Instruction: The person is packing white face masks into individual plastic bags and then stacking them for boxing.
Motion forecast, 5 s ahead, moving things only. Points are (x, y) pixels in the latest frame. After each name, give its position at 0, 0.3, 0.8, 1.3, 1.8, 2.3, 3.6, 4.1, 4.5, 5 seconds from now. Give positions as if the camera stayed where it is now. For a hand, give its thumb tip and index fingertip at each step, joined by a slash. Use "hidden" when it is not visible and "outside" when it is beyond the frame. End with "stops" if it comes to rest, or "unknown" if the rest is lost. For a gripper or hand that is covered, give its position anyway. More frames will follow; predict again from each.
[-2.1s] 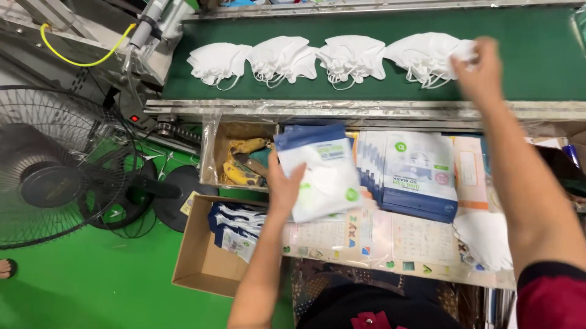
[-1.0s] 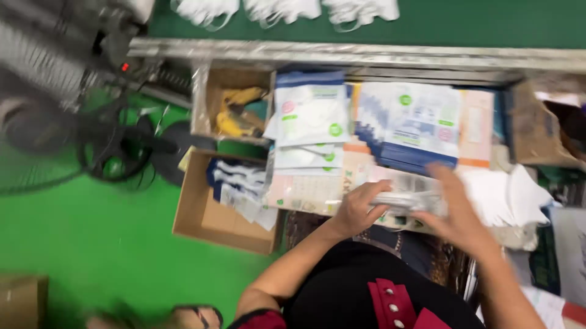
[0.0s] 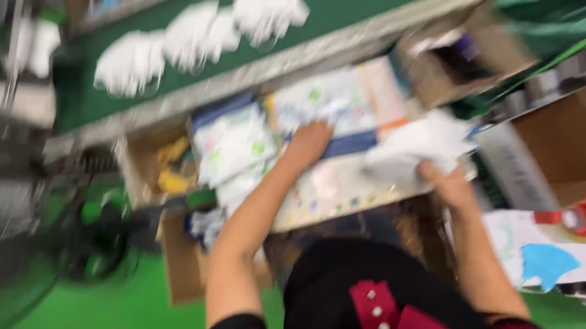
blue and white mask bag: (337, 111) (337, 111) (335, 115) (362, 133) (343, 143) (311, 128) (234, 166) (229, 156) stops
stack of white masks: (412, 154) (395, 158) (426, 149) (398, 160) (377, 204) (314, 155) hidden hidden hidden hidden
stack of white masks: (270, 16) (270, 16) (270, 16) (270, 16) (270, 16) (270, 16) (270, 16) (291, 27) (341, 171) (350, 193)
left hand: (325, 132)/(324, 131) (321, 150)/(321, 148) (330, 147)/(327, 145) (356, 150)/(351, 153) (335, 180)/(322, 157) (339, 176)/(331, 163) (213, 165)/(172, 154) (245, 144)/(205, 125) (334, 186)/(331, 167) (351, 201)/(337, 178)
right hand: (422, 162)/(421, 153) (406, 153)/(400, 144) (395, 156)/(390, 147) (389, 148)/(389, 140) (376, 162)/(381, 137) (350, 189)/(344, 173) (324, 12)/(334, 2) (316, 41)/outside (363, 189)/(349, 148) (363, 198)/(358, 178)

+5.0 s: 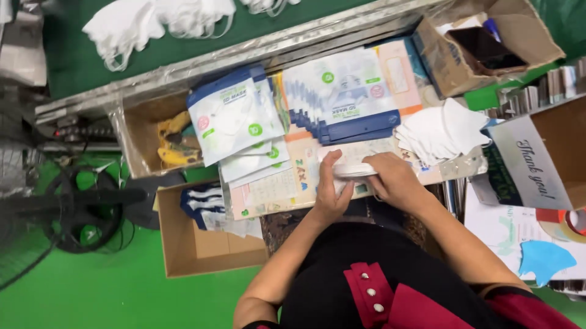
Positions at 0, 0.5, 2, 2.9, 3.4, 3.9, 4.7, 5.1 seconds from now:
blue and white mask bag: (355, 96) (358, 94) (356, 110) (385, 179) (326, 169) (219, 105) (210, 113) (210, 113)
stack of white masks: (355, 171) (440, 169) (376, 189) hidden hidden hidden hidden hidden
stack of white masks: outside outside outside outside outside outside (354, 124) (359, 164)
left hand: (353, 179)/(341, 154) (353, 126)/(351, 120) (352, 159)/(340, 138) (380, 226)/(353, 202) (293, 182)/(291, 172) (186, 83)/(148, 82) (350, 142)/(338, 105) (352, 171)/(342, 144)
right hand: (365, 177)/(363, 155) (425, 154)/(421, 139) (394, 148)/(402, 122) (411, 178)/(394, 173) (363, 139)/(362, 128) outside (378, 150)/(363, 107) (371, 170)/(368, 152)

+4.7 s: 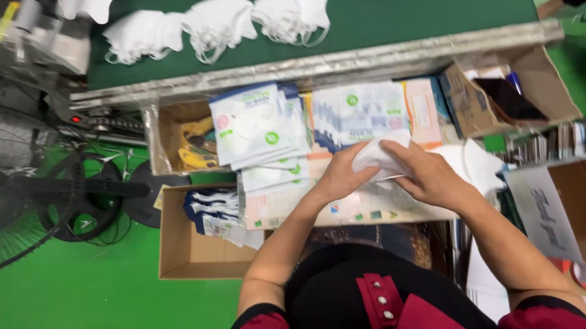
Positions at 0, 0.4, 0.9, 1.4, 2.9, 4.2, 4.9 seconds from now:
blue and white mask bag: (374, 114) (374, 114) (374, 114) (359, 119) (377, 151) (388, 195) (254, 128)
stack of white masks: (383, 155) (381, 193) (399, 200) (450, 177) (374, 177) hidden hidden
stack of white masks: (291, 16) (291, 16) (291, 16) (291, 16) (291, 16) (291, 16) outside
left hand: (376, 171)/(367, 134) (371, 198)/(365, 171) (370, 182)/(375, 173) (349, 148)/(348, 145) (387, 203)/(384, 183) (351, 223)/(339, 187) (233, 130)/(188, 115)
right hand: (401, 181)/(392, 139) (391, 199)/(390, 182) (401, 198)/(390, 181) (455, 163)/(456, 148) (402, 186)/(400, 169) (432, 166)/(427, 162) (363, 0)/outside

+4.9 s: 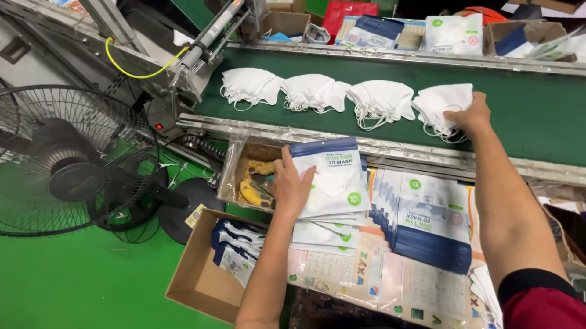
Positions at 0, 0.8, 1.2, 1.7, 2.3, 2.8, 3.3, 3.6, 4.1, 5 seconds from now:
blue and white mask bag: (435, 219) (435, 219) (435, 219) (442, 220) (446, 210) (504, 240) (455, 204) (479, 231) (525, 290) (396, 235)
stack of white masks: (443, 108) (422, 275) (407, 274) outside (503, 287) (493, 294) (447, 269) (459, 240) hidden hidden
left hand: (314, 171)/(284, 148) (400, 275)/(401, 243) (393, 279)/(392, 245) (430, 241)/(431, 234) (428, 222)/(430, 220) (472, 275)/(465, 274) (438, 250)/(438, 235) (463, 270)/(462, 254) outside/(502, 307) (357, 203)/(353, 209)
right hand: (444, 114)/(471, 96) (435, 288)/(452, 247) (414, 282)/(414, 263) (483, 298)/(477, 288) (507, 270)/(502, 260) (495, 265)/(504, 252) (459, 267)/(459, 248) (463, 273)/(467, 252) (519, 300)/(514, 281) (485, 190)/(479, 190)

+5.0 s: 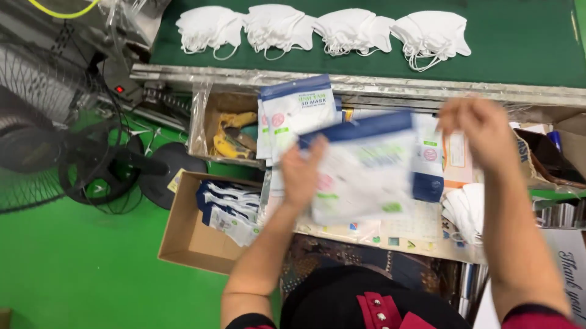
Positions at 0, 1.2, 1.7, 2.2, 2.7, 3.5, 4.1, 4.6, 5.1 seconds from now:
blue and white mask bag: (362, 169) (293, 87) stops
blue and white mask bag: (427, 160) (427, 160) (427, 160) (427, 160) (415, 141) (481, 164) (446, 143) (469, 167) (402, 225)
stack of white masks: (430, 35) (418, 188) (385, 199) (411, 226) (468, 210) (449, 209) (408, 205) (428, 183) hidden
left hand: (324, 142)/(322, 149) (400, 195)/(407, 177) (375, 209)/(373, 180) (395, 202)/(397, 198) (378, 166)/(381, 161) (430, 200)/(430, 198) (404, 183)/(402, 169) (437, 227)/(441, 217) (412, 198)/(409, 189)
right hand: (459, 113)/(453, 113) (428, 205)/(445, 168) (392, 213)/(397, 193) (412, 224)/(410, 195) (489, 206)/(494, 193) (453, 184)/(459, 172) (425, 194)/(423, 177) (454, 204)/(453, 191) (489, 203)/(492, 194)

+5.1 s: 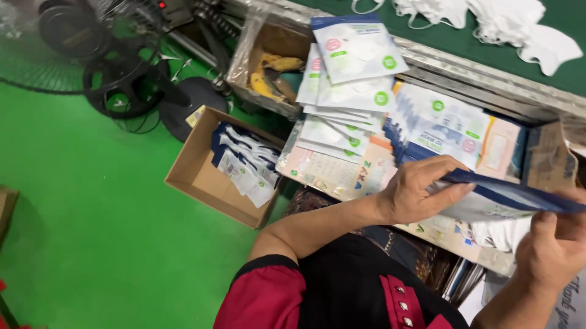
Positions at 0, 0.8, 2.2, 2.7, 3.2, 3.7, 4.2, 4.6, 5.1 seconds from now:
blue and white mask bag: (504, 196) (353, 58) outside outside outside outside outside outside hidden
stack of white masks: (504, 18) (504, 18) (504, 18) (504, 18) (504, 18) (585, 57) outside (463, 157) (401, 175)
single white mask: (551, 48) (551, 48) (551, 48) (551, 48) (551, 48) outside outside hidden hidden
left hand: (468, 189)/(466, 179) (342, 56)/(312, 42) (532, 226)/(574, 174) (479, 196)/(492, 176) (525, 78)/(532, 70) (581, 48)/outside outside (451, 153)/(459, 140) (394, 182)/(399, 152)
right hand: (535, 217)/(542, 209) (394, 51)/(380, 64) outside (549, 296)/(562, 296) unknown

